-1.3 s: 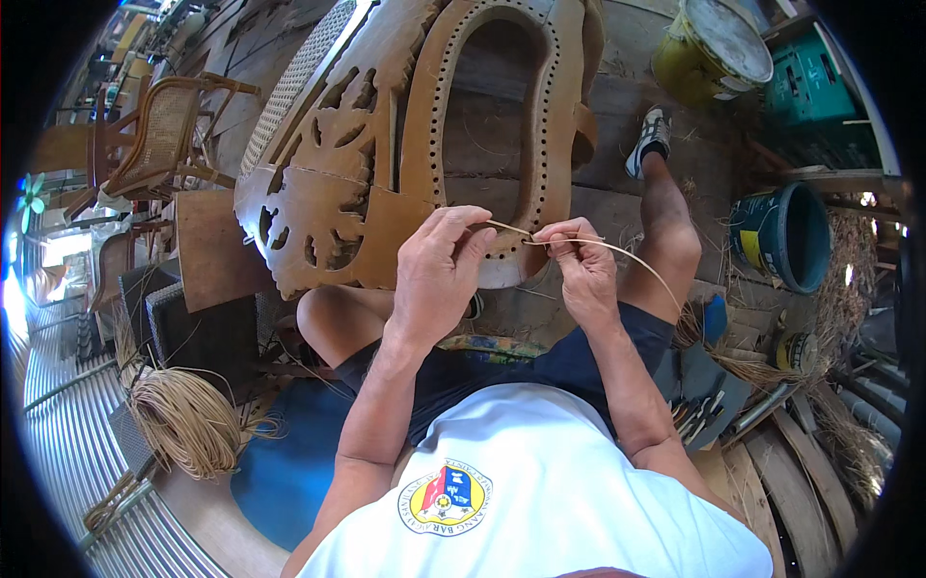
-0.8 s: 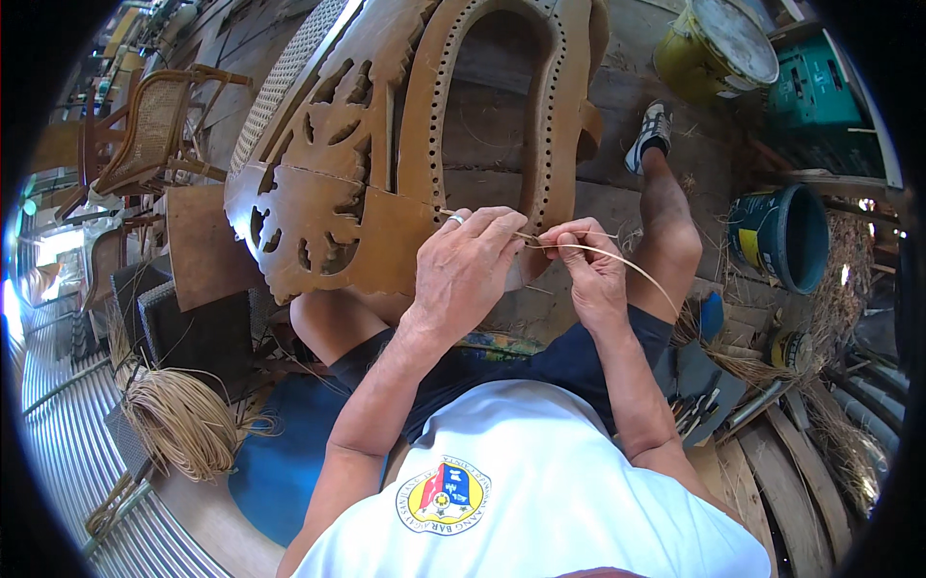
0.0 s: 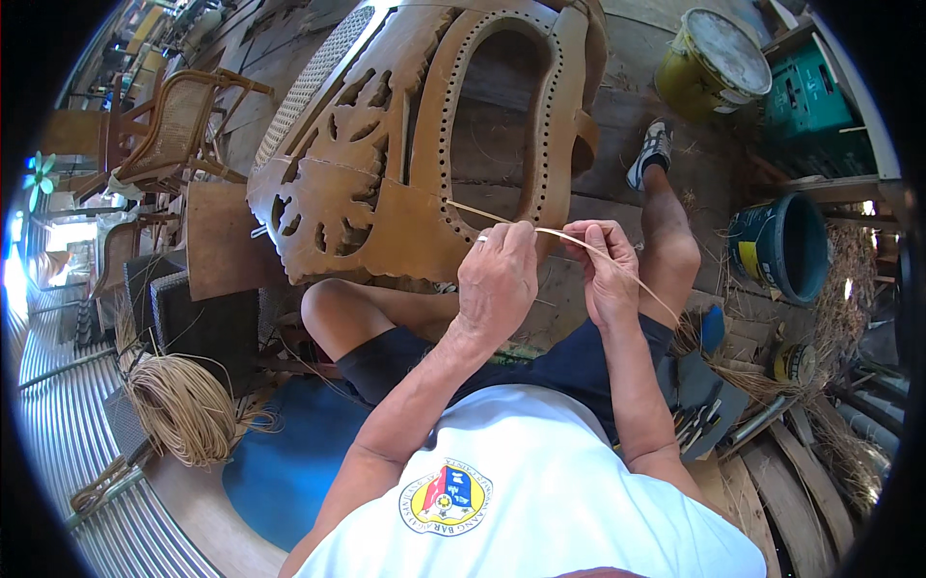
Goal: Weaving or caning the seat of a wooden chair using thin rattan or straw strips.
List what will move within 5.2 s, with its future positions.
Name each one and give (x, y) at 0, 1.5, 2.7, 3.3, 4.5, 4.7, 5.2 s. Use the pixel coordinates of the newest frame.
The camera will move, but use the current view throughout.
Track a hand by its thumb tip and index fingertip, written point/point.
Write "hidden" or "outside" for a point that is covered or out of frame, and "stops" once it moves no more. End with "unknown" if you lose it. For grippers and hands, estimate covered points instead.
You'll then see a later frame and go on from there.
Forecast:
thin rattan strip: (564, 236) (562, 287) (562, 268) (560, 276) (556, 260) (561, 257) (564, 255)
left hand: (531, 243)/(528, 237) (532, 252)/(531, 243) (507, 245)/(506, 244) (497, 257)/(503, 254) (498, 245)/(503, 238) (508, 234)/(512, 227) (552, 305)/(541, 298)
right hand: (594, 226)/(578, 228) (553, 255)/(546, 252) (536, 255)/(534, 240) (530, 262)/(529, 252) (551, 241)/(551, 223) (544, 232)/(541, 216) (548, 231)/(548, 232)

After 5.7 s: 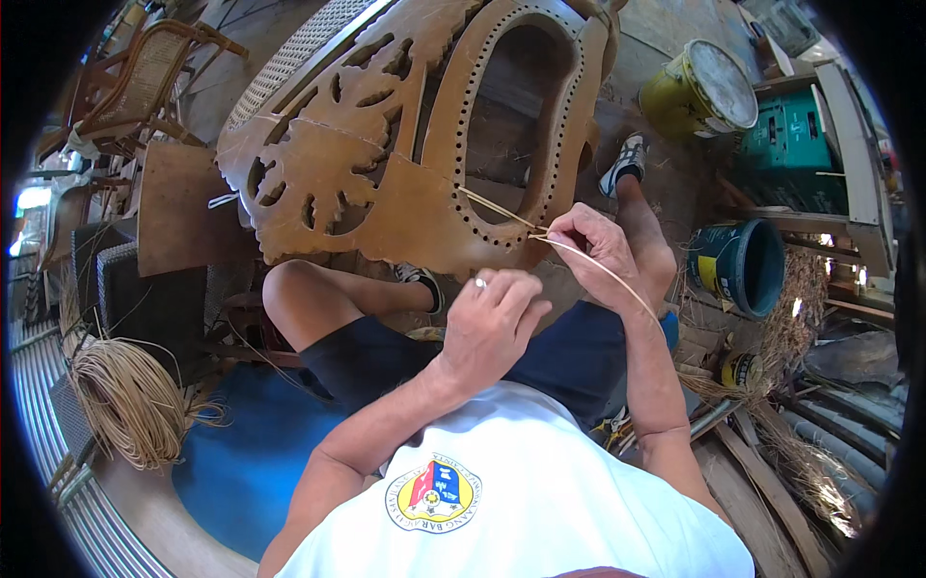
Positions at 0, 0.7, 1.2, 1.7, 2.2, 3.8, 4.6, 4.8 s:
thin rattan strip: (576, 251) (577, 257) (571, 265) (569, 259) (570, 262) (580, 254) (551, 196) (547, 190)
left hand: (537, 308)/(532, 285) (494, 309)/(492, 301) (463, 227)/(486, 214) (474, 233)/(503, 214) (481, 239)/(496, 225) (467, 225)/(489, 217) (489, 233)/(505, 221) (482, 234)/(493, 218)
right hand: (554, 238)/(558, 234) (552, 237)/(557, 236) (548, 236)/(548, 232) (553, 237)/(543, 229) (547, 239)/(539, 229) (546, 246)/(548, 244) (503, 203)/(502, 200) (497, 197)/(499, 193)

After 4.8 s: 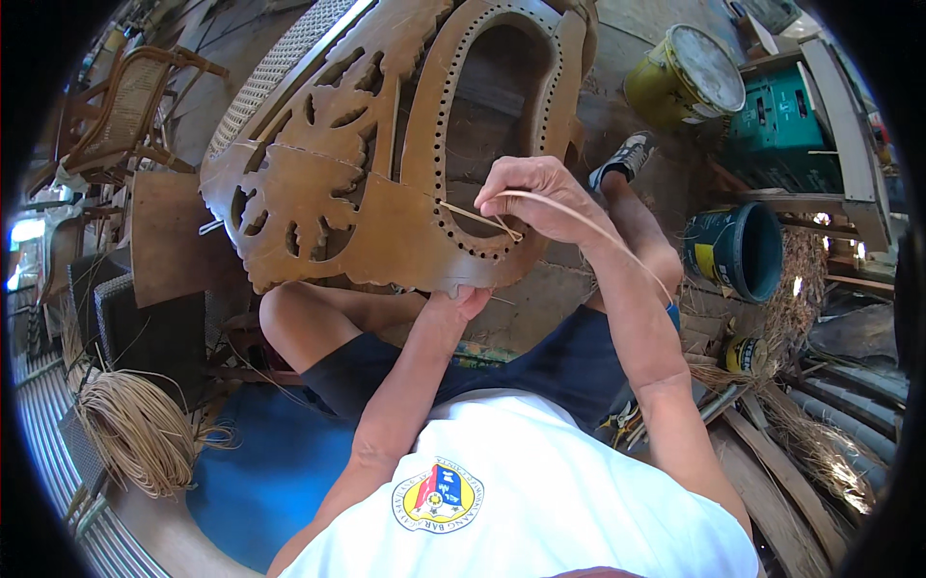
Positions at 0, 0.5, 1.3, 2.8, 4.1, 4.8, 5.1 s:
thin rattan strip: (532, 197) (499, 218) (409, 93) (498, 318) (714, 441) (685, 447) (685, 450)
left hand: (471, 243)/(482, 225) (479, 255)/(466, 229) (423, 281)/(406, 266) (421, 211)/(416, 207) stops
right hand: (481, 208)/(484, 203) (398, 217)/(408, 207) (325, 186)/(318, 188) unknown

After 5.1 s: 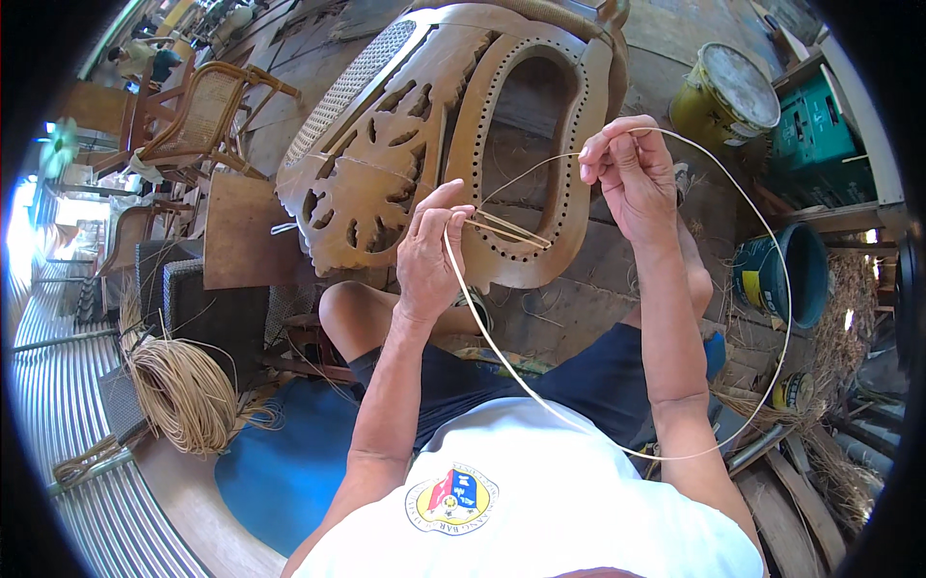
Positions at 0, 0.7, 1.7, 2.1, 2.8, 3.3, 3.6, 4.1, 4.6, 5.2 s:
thin rattan strip: (694, 455) (682, 467) (237, 276) (189, 216) (389, 223) (404, 196) (424, 219) (477, 237) (488, 262) (501, 235)
left hand: (463, 212)/(462, 215) (460, 210)/(462, 218) (461, 212)/(459, 216) (453, 212)/(453, 219) (456, 217)/(453, 225) (457, 217)/(460, 222) (453, 218)/(457, 223) (443, 204)/(457, 219) (462, 229)/(470, 237) (473, 275)/(470, 269)
right hand: (627, 139)/(608, 132) (613, 175)/(588, 179) (481, 221)/(470, 212) (596, 206)/(588, 200) (554, 281)/(563, 273) (508, 218)/(474, 210) (518, 242)/(497, 234) (481, 233)/(462, 222) (488, 253)/(476, 253) (493, 273)/(488, 264)

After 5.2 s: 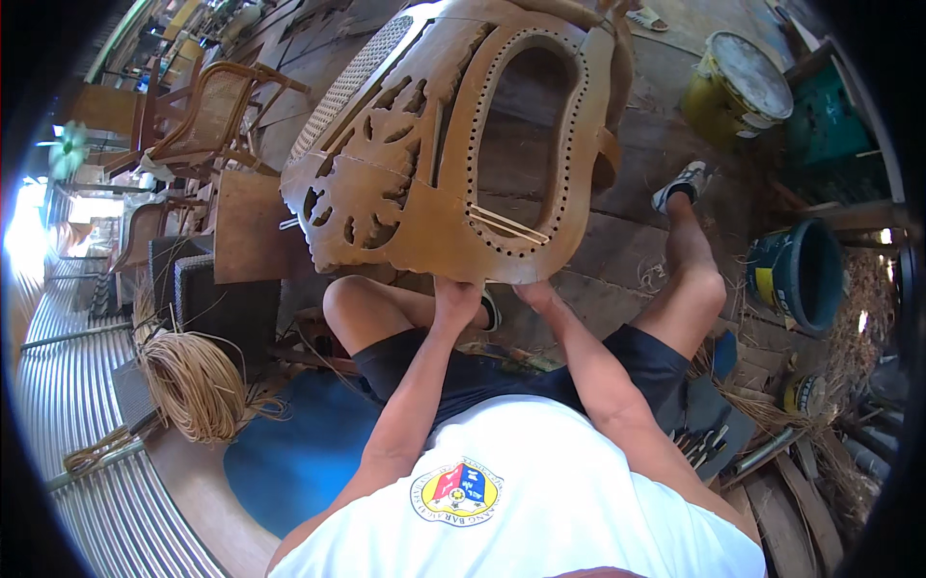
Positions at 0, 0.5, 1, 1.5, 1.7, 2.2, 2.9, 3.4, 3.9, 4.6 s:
thin rattan strip: (506, 228) (605, 288) (545, 201) (471, 200) (432, 217) (437, 216) (517, 324) (586, 323) (565, 349) (432, 254)
carved wooden chair frame: (447, 139) (447, 139) (442, 149) (421, 109) (406, 123) (408, 122) (370, 175) stops
left hand: (476, 269)/(473, 263) (501, 246)/(494, 223) (504, 249)/(498, 222) (432, 241)/(427, 228) (400, 252)/(386, 234) (438, 256)/(440, 250) (439, 259)/(448, 263) (443, 264)/(440, 260) (440, 274)/(436, 270) (415, 291)/(409, 285)
right hand: (499, 267)/(495, 258) (685, 339)/(682, 339) (618, 170)/(594, 185) (539, 177)/(514, 180) (502, 199)/(470, 212) (469, 277)/(475, 262) (590, 379)/(592, 378) (755, 392)/(757, 398) (752, 368)/(749, 377) unknown

